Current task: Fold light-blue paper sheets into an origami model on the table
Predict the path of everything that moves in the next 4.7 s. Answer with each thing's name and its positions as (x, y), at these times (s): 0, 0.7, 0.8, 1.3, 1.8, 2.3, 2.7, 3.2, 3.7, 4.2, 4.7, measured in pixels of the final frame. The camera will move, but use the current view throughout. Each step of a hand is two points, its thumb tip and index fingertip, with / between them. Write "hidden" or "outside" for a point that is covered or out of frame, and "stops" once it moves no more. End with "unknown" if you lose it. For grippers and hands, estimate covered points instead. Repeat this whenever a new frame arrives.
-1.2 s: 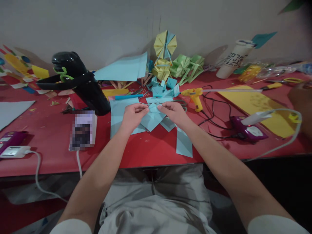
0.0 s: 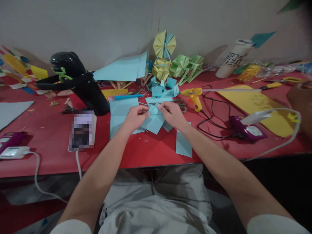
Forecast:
left hand: (150, 113)/(151, 111) (151, 113)/(151, 110) (151, 112)/(151, 110) (153, 113)/(153, 111) (155, 112)/(152, 111) (154, 112)/(152, 111) (154, 112)/(152, 111) (154, 113)/(152, 112) (154, 112)/(152, 111) (153, 112)/(151, 110) (156, 115)/(149, 120)

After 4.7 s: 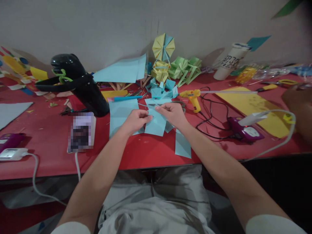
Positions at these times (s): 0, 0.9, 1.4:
right hand: (156, 107)/(159, 113) (159, 107)/(161, 114) (153, 116)/(155, 117)

